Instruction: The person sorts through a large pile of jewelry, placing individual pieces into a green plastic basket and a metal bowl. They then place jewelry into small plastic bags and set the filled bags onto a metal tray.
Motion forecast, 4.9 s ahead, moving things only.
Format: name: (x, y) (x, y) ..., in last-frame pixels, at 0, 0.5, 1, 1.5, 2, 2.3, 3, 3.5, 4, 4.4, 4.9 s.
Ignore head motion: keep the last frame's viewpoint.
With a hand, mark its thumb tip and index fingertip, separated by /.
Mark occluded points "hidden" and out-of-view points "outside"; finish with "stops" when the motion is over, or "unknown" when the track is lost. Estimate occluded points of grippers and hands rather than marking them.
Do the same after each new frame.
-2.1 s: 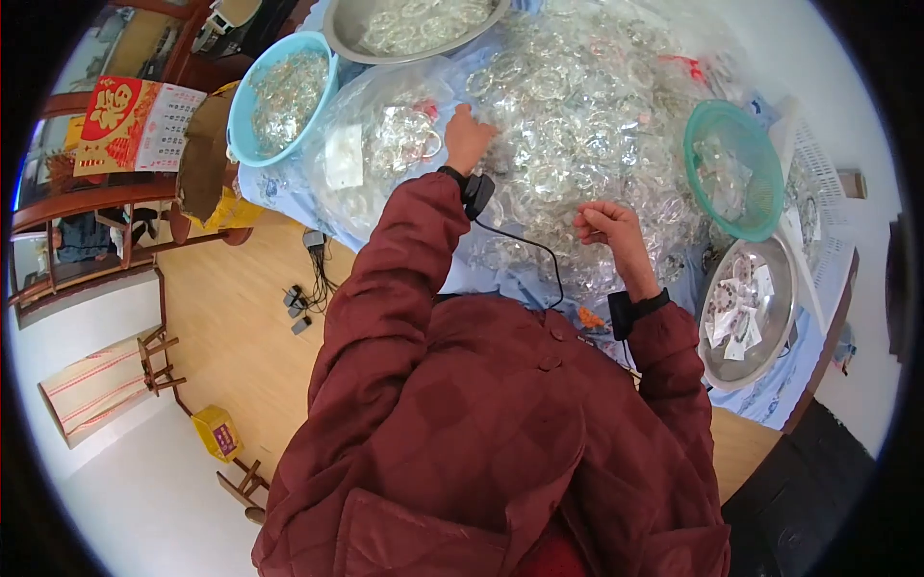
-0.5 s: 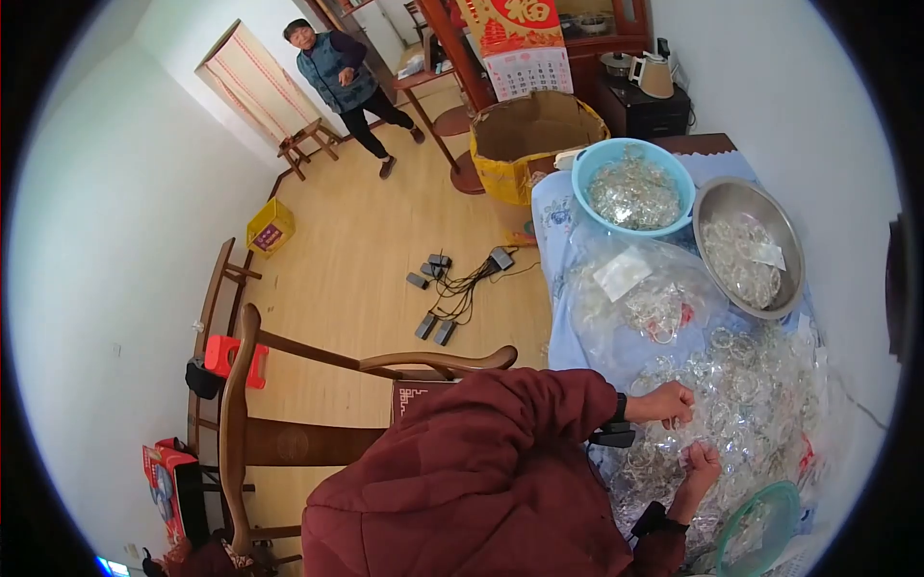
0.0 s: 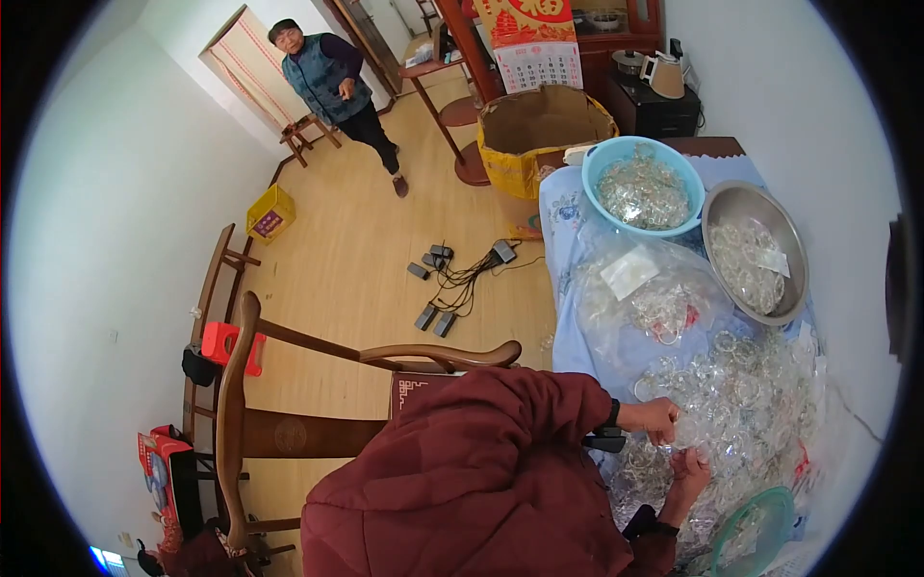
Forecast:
silver bangle in clear bag: (690, 433) (689, 438) (686, 444) (722, 333) hidden hidden hidden hidden hidden hidden hidden
left hand: (670, 439)/(669, 431) (670, 438)/(672, 432) (675, 442)/(672, 442) (719, 322)/(717, 327) (708, 420)/(737, 396) (689, 454)/(724, 437) stops
right hand: (693, 449)/(693, 450) (692, 453)/(691, 456) (681, 458)/(678, 462) (679, 498)/(678, 494) (651, 522)/(633, 524) stops

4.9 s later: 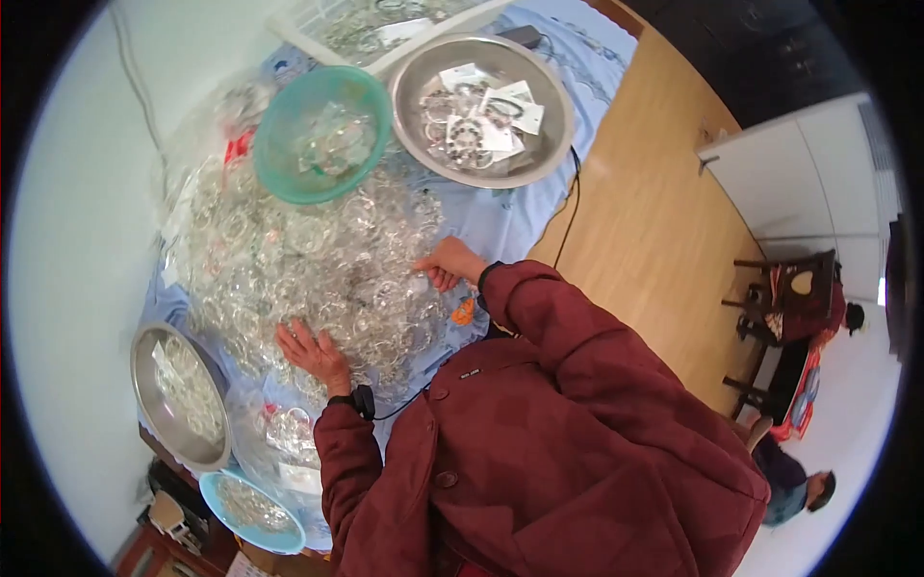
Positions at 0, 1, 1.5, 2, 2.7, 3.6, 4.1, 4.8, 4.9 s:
silver bangle in clear bag: hidden hidden hidden hidden hidden (424, 210) (357, 262) (343, 291) (350, 287)
left hand: (322, 331)/(295, 320) (324, 332)/(295, 320) (324, 332)/(295, 320) (323, 332)/(295, 320) (316, 333)/(294, 321) (310, 361)/(296, 352) (345, 307)/(348, 297) stops
right hand: (416, 264)/(435, 275) (418, 265)/(436, 277) (418, 265)/(436, 277) (418, 266)/(437, 277) (415, 265)/(434, 274) (427, 213)/(434, 195) (375, 251)/(364, 244) (365, 282)/(357, 277) (367, 286)/(362, 282)

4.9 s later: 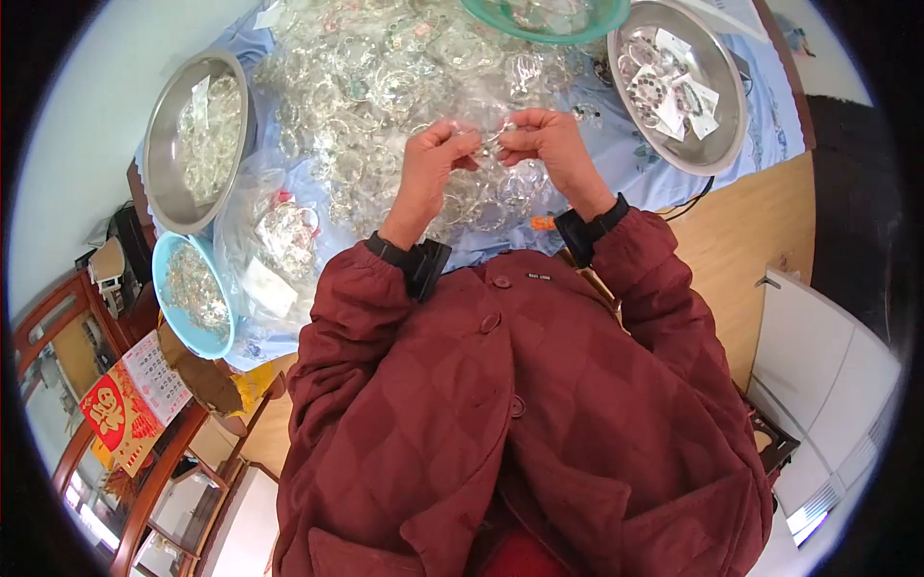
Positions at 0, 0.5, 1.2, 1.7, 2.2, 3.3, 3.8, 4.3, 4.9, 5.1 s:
silver bangle in clear bag: (485, 121) (473, 156) (278, 235) (268, 230) hidden hidden hidden hidden hidden hidden
silver bangle in clear bag: hidden hidden hidden hidden (292, 143) (409, 148) (288, 135) hidden hidden hidden
left hand: (472, 135)/(478, 129) (454, 162)/(460, 157) (280, 246)/(280, 240) (295, 204)/(294, 195) (295, 153)/(278, 144) (383, 146)/(397, 142) (268, 158)/(282, 152) (407, 209)/(410, 188) (471, 211)/(495, 187) (456, 193)/(479, 165)
right hand: (507, 132)/(501, 126) (497, 148)/(488, 152) (586, 123)/(584, 99) (589, 122)/(590, 92) (584, 132)/(594, 124) (426, 136)/(429, 138) (488, 141)/(485, 145) (547, 202)/(543, 190) (529, 232)/(530, 223) (531, 234)/(532, 225)

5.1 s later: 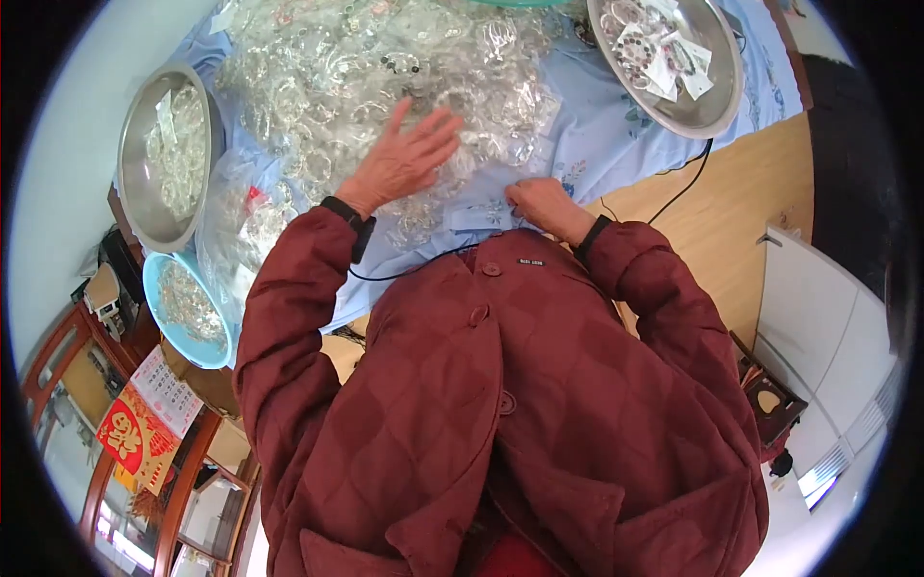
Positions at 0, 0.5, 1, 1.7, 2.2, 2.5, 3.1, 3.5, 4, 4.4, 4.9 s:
dark bead bracelet in clear bag: hidden (440, 124) (440, 124) (441, 104) (424, 144) (418, 152) (448, 140) (456, 133) (449, 137) (447, 144) (440, 167)
left hand: (435, 176)/(456, 144) (359, 87)/(345, 58) (301, 72)/(280, 61) (440, 116)/(423, 87) (410, 136)/(408, 130) (406, 138)/(408, 142) (438, 143)/(435, 147) (432, 135)/(432, 144) (426, 130)/(429, 141) (426, 136)/(430, 148) (423, 161)/(426, 176)
right hand: (519, 210)/(520, 200) (517, 202)/(516, 197) (473, 133)/(468, 120) (511, 116)/(500, 78) (463, 120)/(456, 106) (446, 133)/(440, 125) (471, 105)/(469, 105) (471, 121)/(473, 128) (463, 132)/(462, 135) (462, 144)/(460, 142) (456, 145)/(455, 146)

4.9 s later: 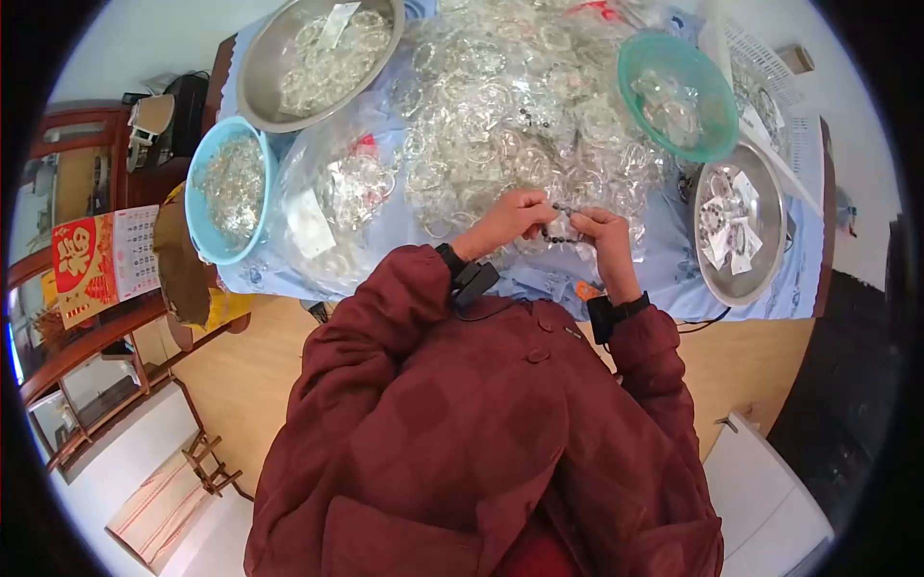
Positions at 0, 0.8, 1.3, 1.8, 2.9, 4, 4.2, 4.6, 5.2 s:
dark bead bracelet in clear bag: (563, 225) (589, 212) (732, 224) (739, 219) (739, 219) hidden hidden hidden hidden
bagged silver bracelet with black beads: (534, 120) (534, 120) (550, 125) (536, 130) (669, 222) (736, 224) hidden hidden hidden
silver bracelet in clear bag: hidden hidden hidden hidden (550, 152) (547, 151) (555, 161) (562, 166) (552, 176)
left hand: (552, 213)/(545, 225) (570, 201)/(572, 213) (541, 127)/(549, 113) (532, 135)/(531, 124) (545, 161)/(544, 145) (545, 131)/(551, 134) (555, 142)/(562, 146) (540, 159)/(551, 163) (530, 167)/(534, 163)
right hand: (576, 217)/(572, 217) (603, 215)/(597, 212) (737, 240)/(731, 230) (667, 224)/(655, 212) (680, 212)/(678, 207) (745, 249)/(756, 245) (670, 195)/(665, 184) (591, 163)/(585, 161) (577, 173)/(571, 176)

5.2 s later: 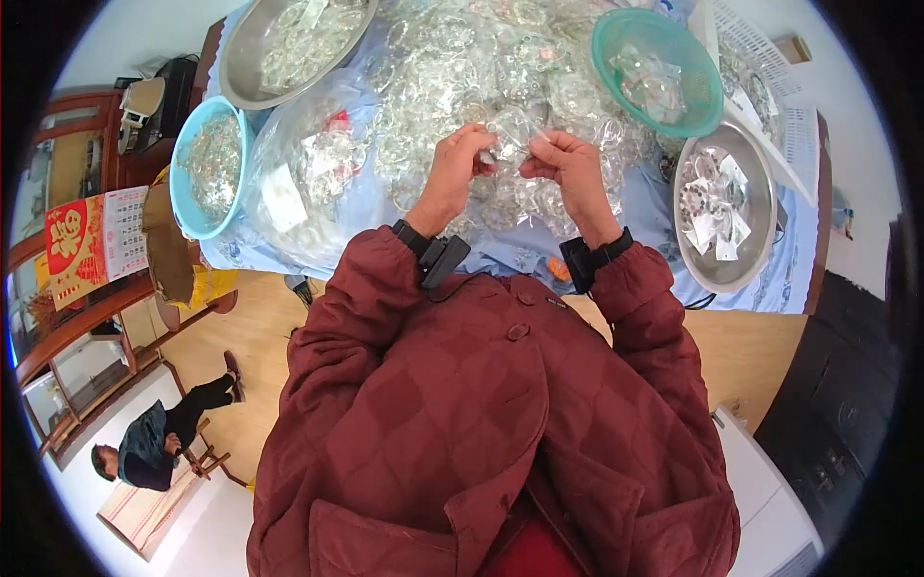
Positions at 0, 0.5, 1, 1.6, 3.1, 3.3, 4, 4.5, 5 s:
silver bracelet in clear bag: (511, 144) (506, 148) (541, 194) (475, 204) (502, 151) (499, 146) (503, 157) (507, 164) (510, 166)
left hand: (487, 135)/(494, 132) (481, 146)/(490, 146) (523, 175)/(526, 180) (460, 216)/(469, 213) (468, 150)/(471, 140) (480, 150)/(474, 137) (477, 151)/(473, 150) (488, 140)/(494, 147) (489, 138)/(491, 142)
right hand: (538, 140)/(532, 144) (519, 156)/(514, 164) (570, 179)/(568, 183) (480, 216)/(471, 194) (510, 153)/(512, 132) (507, 154)/(512, 129) (513, 161)/(515, 141) (531, 157)/(528, 148) (541, 164)/(534, 163)

